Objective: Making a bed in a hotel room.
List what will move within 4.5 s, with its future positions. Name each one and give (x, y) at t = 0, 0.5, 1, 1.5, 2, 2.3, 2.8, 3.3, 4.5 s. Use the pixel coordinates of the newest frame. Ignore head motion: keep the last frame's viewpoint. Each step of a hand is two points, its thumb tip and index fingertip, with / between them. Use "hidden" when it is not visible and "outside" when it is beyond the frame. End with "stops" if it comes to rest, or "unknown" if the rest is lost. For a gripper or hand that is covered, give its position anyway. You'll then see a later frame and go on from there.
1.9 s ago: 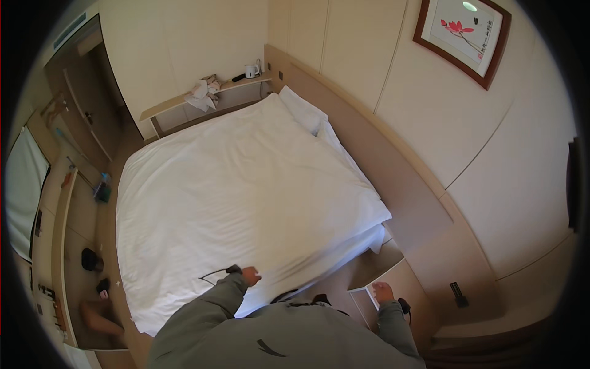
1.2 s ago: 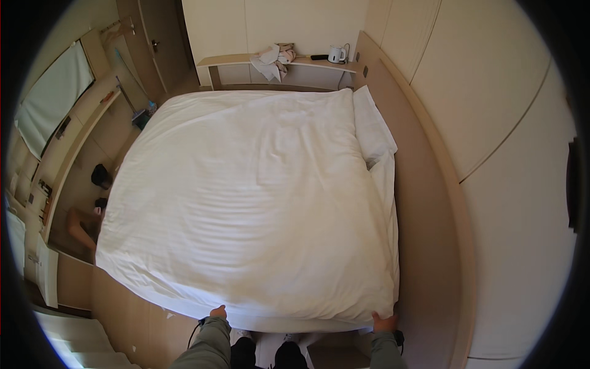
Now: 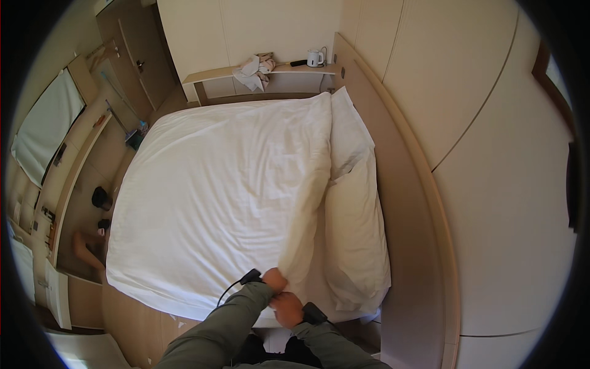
white duvet: (230, 198) (235, 206) (235, 218) (230, 220) (222, 224) (213, 207) stops
left hand: (287, 281)/(280, 274) (245, 288)/(244, 286) (250, 298)/(248, 297) (249, 307)/(247, 307) (238, 331)/(231, 330) (216, 350)/(211, 349) outside (123, 364)/(126, 365) (60, 263)/(62, 268)
right hand: (278, 307)/(272, 301) (295, 297)/(304, 299) (313, 299)/(321, 297) (310, 314)/(319, 314) (314, 333)/(320, 335) (321, 344)/(327, 338) (211, 329)/(216, 328) (140, 309)/(144, 310) (70, 238)/(72, 240)

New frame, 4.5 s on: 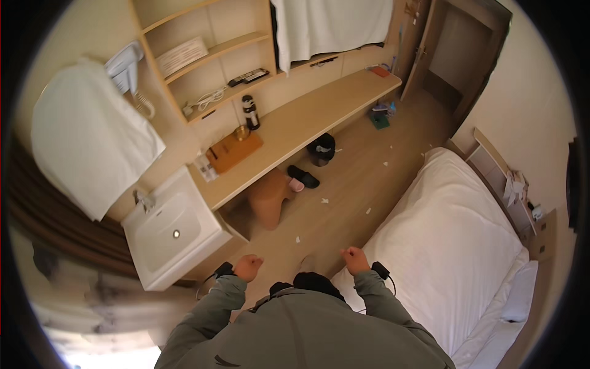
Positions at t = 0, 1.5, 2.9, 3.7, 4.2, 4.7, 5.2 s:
white duvet: (447, 258) (447, 258) (447, 258) (447, 258) (447, 258) (447, 258) (510, 264)
left hand: (263, 261)/(257, 266) (410, 110)/(403, 108) (461, 106)/(459, 104) (512, 152)/(511, 150) (530, 188)/(528, 187) (531, 218)/(530, 221) (523, 258)/(522, 262)
right hand: (343, 252)/(347, 259) (434, 138)/(434, 141) (473, 134)/(472, 135) (509, 177)/(507, 177) (517, 196)/(516, 196) (519, 209)/(518, 208) (517, 221)/(516, 220)

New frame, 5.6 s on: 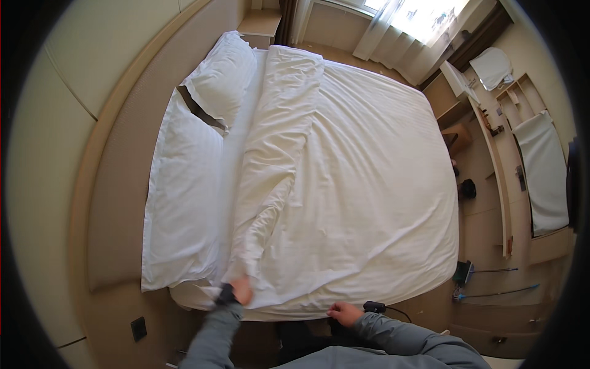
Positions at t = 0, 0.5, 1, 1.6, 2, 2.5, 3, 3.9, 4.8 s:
white duvet: (346, 189) (360, 186) (349, 194) (339, 214) (340, 218) (345, 223) (342, 219) (347, 196) (338, 212)
left hand: (254, 293)/(251, 284) (293, 328)/(278, 305) (279, 313)/(274, 307) (254, 325)/(258, 326) (271, 324)/(255, 322) (263, 319)/(254, 316) (256, 348)/(253, 350) (279, 317)/(268, 313) (274, 312)/(270, 310)
right hand: (330, 312)/(331, 311) (332, 298)/(326, 295) (342, 292)/(333, 287) (324, 324)/(324, 318) (330, 333)/(327, 332) (340, 323)/(332, 322) (336, 345)/(340, 344) (332, 331)/(333, 330) (330, 323)/(332, 326)

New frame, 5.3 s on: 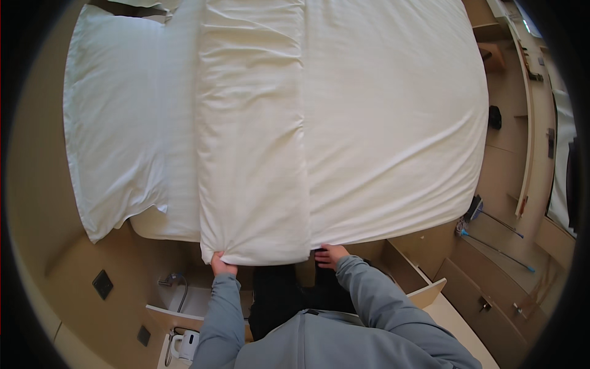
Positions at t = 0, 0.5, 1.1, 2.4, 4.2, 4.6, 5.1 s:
white duvet: (332, 111) (332, 109) (362, 73) (383, 83) stops
left hand: (220, 251)/(223, 240) (209, 243)/(214, 232) (229, 238)/(211, 226) unknown
right hand: (326, 241)/(322, 243) (360, 260)/(358, 259) (340, 254)/(338, 255) unknown

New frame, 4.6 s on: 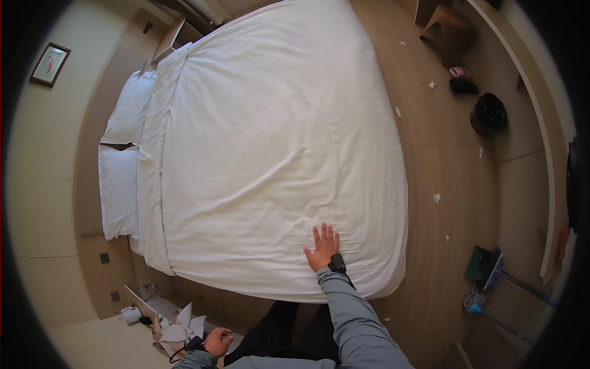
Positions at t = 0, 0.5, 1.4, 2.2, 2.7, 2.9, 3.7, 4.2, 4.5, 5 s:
left hand: (231, 338)/(229, 334) (246, 336)/(242, 331) (296, 239)/(282, 224) (393, 311)/(390, 295) (436, 246)/(422, 229) (448, 211)/(433, 194) (414, 0)/outside outside outside outside
right hand: (316, 246)/(330, 228) (433, 298)/(449, 293) (396, 365)/(411, 354) (441, 313)/(448, 298) (518, 239)/(516, 226) (524, 195)/(520, 184) (475, 15)/(471, 18) outside outside outside

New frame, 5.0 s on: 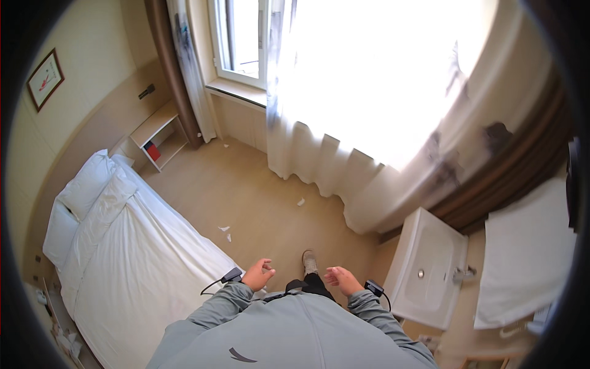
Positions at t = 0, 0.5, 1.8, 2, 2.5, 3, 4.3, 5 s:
white duvet: (134, 272) (134, 272) (134, 272) (134, 272) (134, 272) (142, 251) (130, 253) (157, 268)
left hand: (274, 272)/(269, 262) (243, 229)/(236, 229) (149, 183)/(152, 186) (148, 187)/(151, 191) (148, 185)/(151, 191) (141, 197)/(146, 200) (179, 205)/(182, 209) (225, 265)/(229, 262)
right hand: (335, 267)/(327, 270) (293, 161)/(291, 171) (161, 123)/(164, 127) (142, 134)/(146, 136) (135, 157)/(138, 158) (123, 170)/(125, 172) (140, 183)/(147, 182) (143, 198)/(147, 202)

